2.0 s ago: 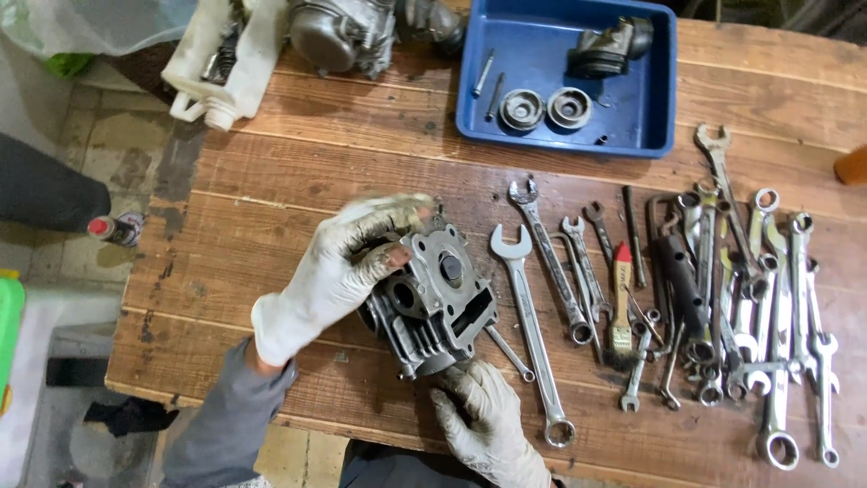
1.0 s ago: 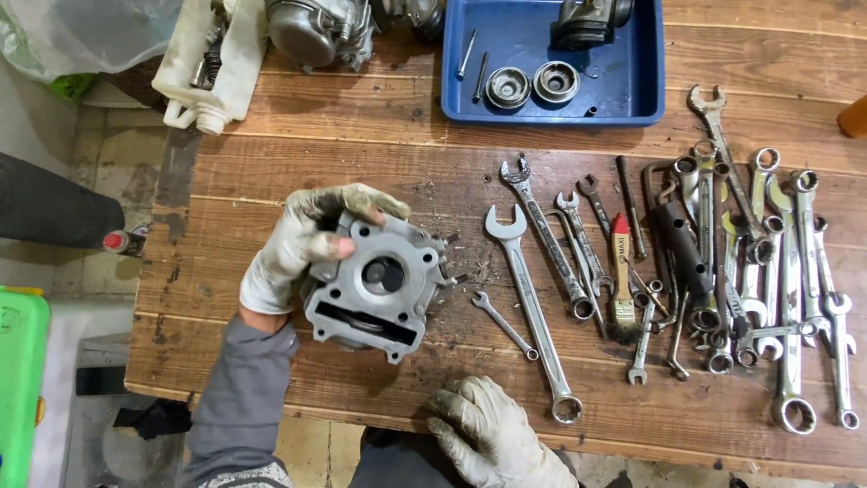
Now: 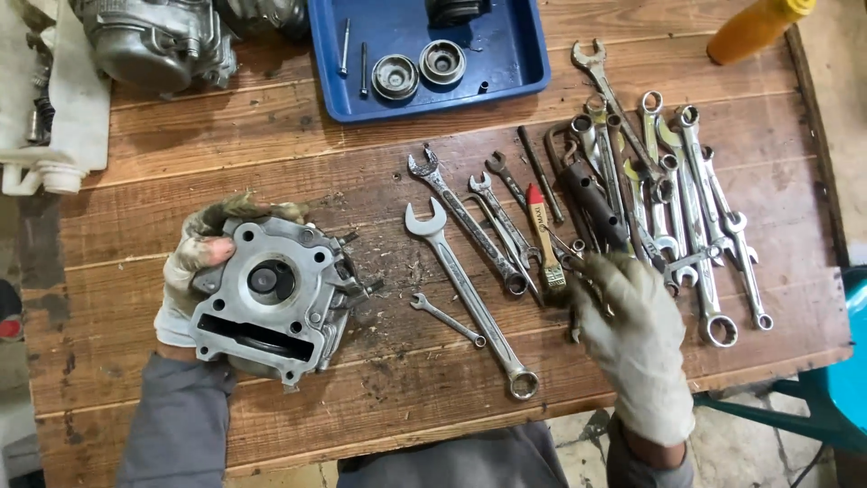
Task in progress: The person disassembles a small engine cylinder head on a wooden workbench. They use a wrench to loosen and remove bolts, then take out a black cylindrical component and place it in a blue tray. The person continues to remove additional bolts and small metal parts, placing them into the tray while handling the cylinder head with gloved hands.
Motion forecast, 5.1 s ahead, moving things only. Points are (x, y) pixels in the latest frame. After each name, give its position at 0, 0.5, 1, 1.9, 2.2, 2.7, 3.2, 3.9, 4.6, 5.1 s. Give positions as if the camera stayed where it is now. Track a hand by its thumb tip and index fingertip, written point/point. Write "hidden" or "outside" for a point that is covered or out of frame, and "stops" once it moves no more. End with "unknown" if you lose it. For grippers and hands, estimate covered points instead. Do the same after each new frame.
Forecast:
grey engine cylinder head: (268, 298) (290, 316) (288, 316) (284, 317) (277, 318) (285, 317) (287, 315) (279, 320) (291, 312) (289, 313)
engine valve: (264, 279) (282, 298) (281, 298) (281, 297) (281, 296) (281, 297) (284, 295) (275, 299) (288, 292) (285, 293)
dark engine valve: (282, 286) (302, 302) (302, 302) (301, 302) (301, 301) (300, 302) (303, 302) (296, 304) (308, 298) (305, 299)
left hand: (231, 249)/(256, 208) (245, 267)/(275, 226) (243, 267)/(285, 226) (243, 268)/(290, 230) (272, 266)/(288, 215) (284, 273)/(289, 229) (273, 264)/(300, 217) (244, 266)/(296, 225) (265, 264)/(292, 221) (288, 268)/(297, 215)
right hand: (573, 287)/(580, 262) (562, 233)/(568, 241) (415, 278)/(372, 255) (332, 276)/(381, 298) (333, 281)/(359, 280) (468, 210)/(436, 210) (428, 245)/(411, 218) (386, 51)/(398, 5) (545, 416)/(580, 450) unknown

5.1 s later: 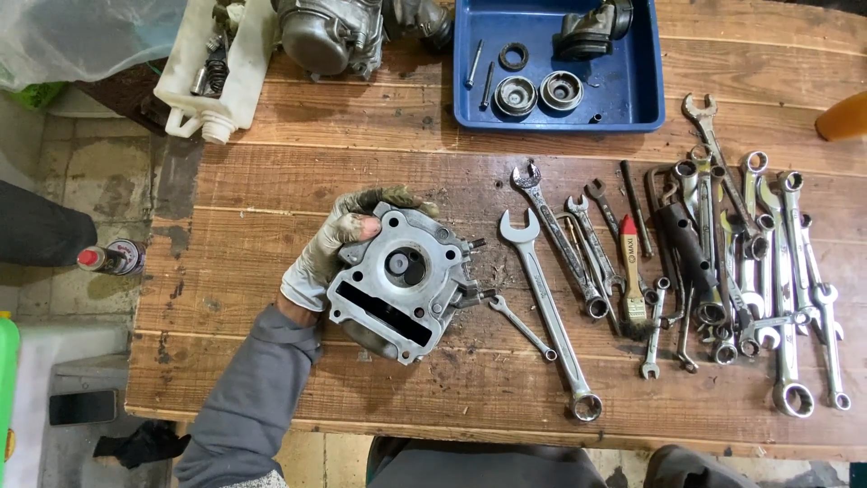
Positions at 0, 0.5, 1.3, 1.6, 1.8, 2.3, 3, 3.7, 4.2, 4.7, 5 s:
grey engine cylinder head: (398, 282) (397, 283) (396, 288) (393, 291) (395, 290) (381, 293) (399, 288) (409, 281) (410, 285) (402, 291) (415, 307)
engine valve: (398, 263) (397, 265) (394, 268) (392, 273) (393, 271) (405, 269) (422, 265) (553, 24) (514, 21) stops
dark engine valve: (415, 272) (414, 271) (413, 274) (410, 279) (410, 277) (413, 275) (416, 274) (425, 267) (425, 269) (417, 276) (429, 296)
left hand: (410, 240)/(422, 196) (376, 226)/(409, 202) (371, 230)/(387, 188) (363, 237)/(395, 212) (369, 233)/(394, 211) (367, 230)/(396, 212) (387, 226)/(400, 193) (386, 229)/(389, 202) (395, 229)/(398, 201) (393, 229)/(402, 199) (401, 254)/(422, 227)

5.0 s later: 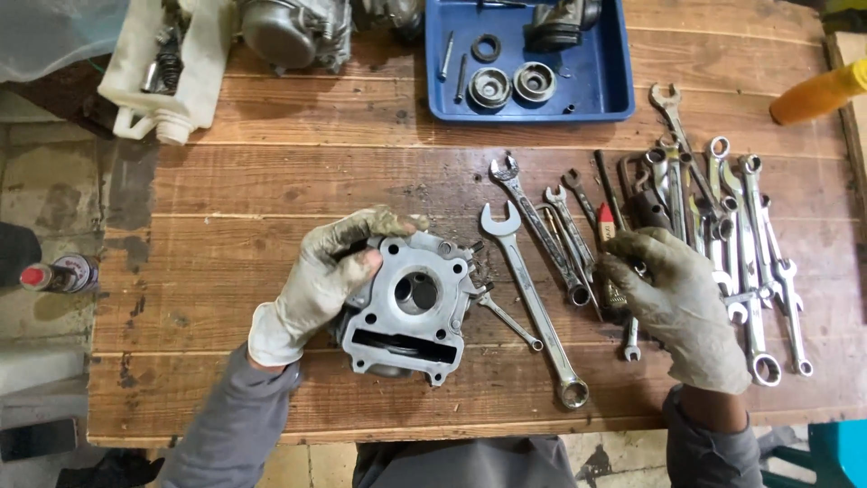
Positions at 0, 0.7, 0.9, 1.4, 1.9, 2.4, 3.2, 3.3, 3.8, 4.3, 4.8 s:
grey engine cylinder head: (410, 306) (429, 328) (430, 328) (428, 330) (415, 315) stops
dark engine valve: (424, 294) (445, 317) (446, 317) (445, 320) (431, 302) stops
thin metal pick: (559, 241) (559, 241) (559, 241) (559, 241) (559, 241) (559, 241) hidden hidden hidden (528, 299) (464, 322)
left hand: (393, 252)/(412, 223) (419, 283)/(444, 256) (421, 285)/(448, 257) (419, 282)/(443, 254) (398, 261)/(413, 230) (385, 264)/(406, 235) (402, 258)/(419, 232) (401, 259)/(419, 233) (399, 263)/(417, 236) (401, 263)/(420, 235) (391, 267)/(419, 240)
right hand: (597, 260)/(602, 246) (549, 224)/(561, 215) (558, 219)/(556, 218) (553, 224)/(559, 221) (503, 329)/(490, 306) (503, 342)/(493, 307) (548, 233)/(553, 228) (550, 230)/(550, 227) (544, 239)/(551, 231) (517, 309)/(519, 290) (490, 338)/(491, 324)

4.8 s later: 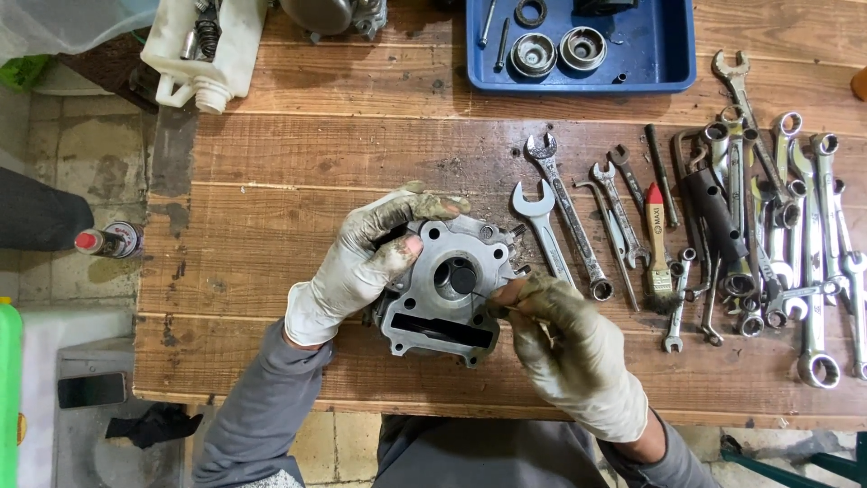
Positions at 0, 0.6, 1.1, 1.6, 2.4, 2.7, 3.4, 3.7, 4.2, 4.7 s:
grey engine cylinder head: (444, 289) (439, 285) (438, 283) (443, 286) (426, 298) (422, 299) (428, 300) (423, 301) (424, 301) (432, 299)
thin metal pick: (496, 301) (481, 311) hidden hidden (580, 248) stops
left hand: (422, 241)/(452, 214) (412, 235)/(438, 206) (419, 230)/(434, 195) (436, 233)/(442, 198) (431, 237)/(449, 205) (429, 239)/(450, 208) (426, 241)/(445, 213) (428, 239)/(447, 210) (429, 240)/(451, 212) (404, 250)/(445, 213)
right hand: (521, 319)/(523, 305) (519, 366)/(507, 334) (589, 302)/(587, 283) (562, 236)/(566, 208) (470, 289)/(462, 254) (443, 275)/(433, 242) (430, 272)/(422, 241) (442, 298)/(434, 268) (431, 321)/(427, 292) (490, 185)/(473, 159)

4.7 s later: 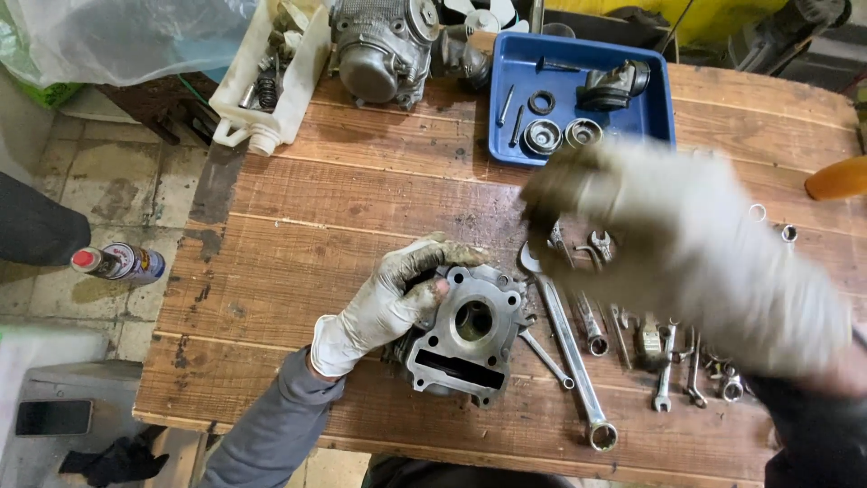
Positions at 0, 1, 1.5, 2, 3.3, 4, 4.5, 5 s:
grey engine cylinder head: (462, 333) (461, 329) (466, 327) (456, 316) (480, 342) (489, 343) stops
left hand: (445, 287)/(476, 260) (444, 281)/(476, 258) (447, 283)/(471, 251) (413, 245)/(442, 213) (420, 270)/(438, 234) (460, 271)/(477, 231) (471, 279)/(485, 247) (483, 299)/(488, 256)
right hand: (529, 239)/(520, 217) (535, 165)/(539, 139) (566, 365)/(552, 330) (490, 420)/(520, 339) (503, 399)/(518, 343) (571, 369)/(571, 327) (537, 360)/(567, 303) (533, 354)/(561, 294)

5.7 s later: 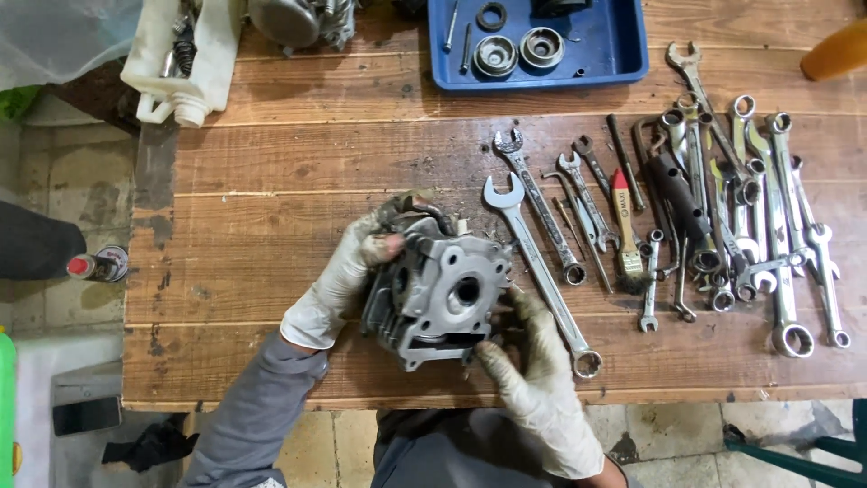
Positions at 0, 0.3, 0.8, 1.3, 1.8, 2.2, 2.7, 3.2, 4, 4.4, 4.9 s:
grey engine cylinder head: (436, 291) (429, 280) (426, 254) (429, 249) (432, 305) (438, 323) (444, 332) (430, 311) (391, 274) (396, 285) (397, 288)
left hand: (404, 239)/(430, 202) (383, 223)/(413, 204) (373, 202)/(404, 191) (377, 202)/(409, 193) (379, 274)/(414, 191) (382, 354)/(441, 258) (384, 363)/(440, 263) (384, 347)/(423, 247) (376, 318)/(375, 211) (365, 323)/(362, 250) (384, 310)/(364, 245)
right hand: (483, 350)/(508, 286) (448, 361)/(458, 297) (470, 320)/(453, 286) (474, 311)/(457, 268) (450, 358)/(455, 327) (447, 354)/(451, 318) (446, 337)/(451, 307) (441, 300)/(450, 268) (426, 281)/(427, 251) (574, 266)/(571, 234) (699, 216)/(708, 189)

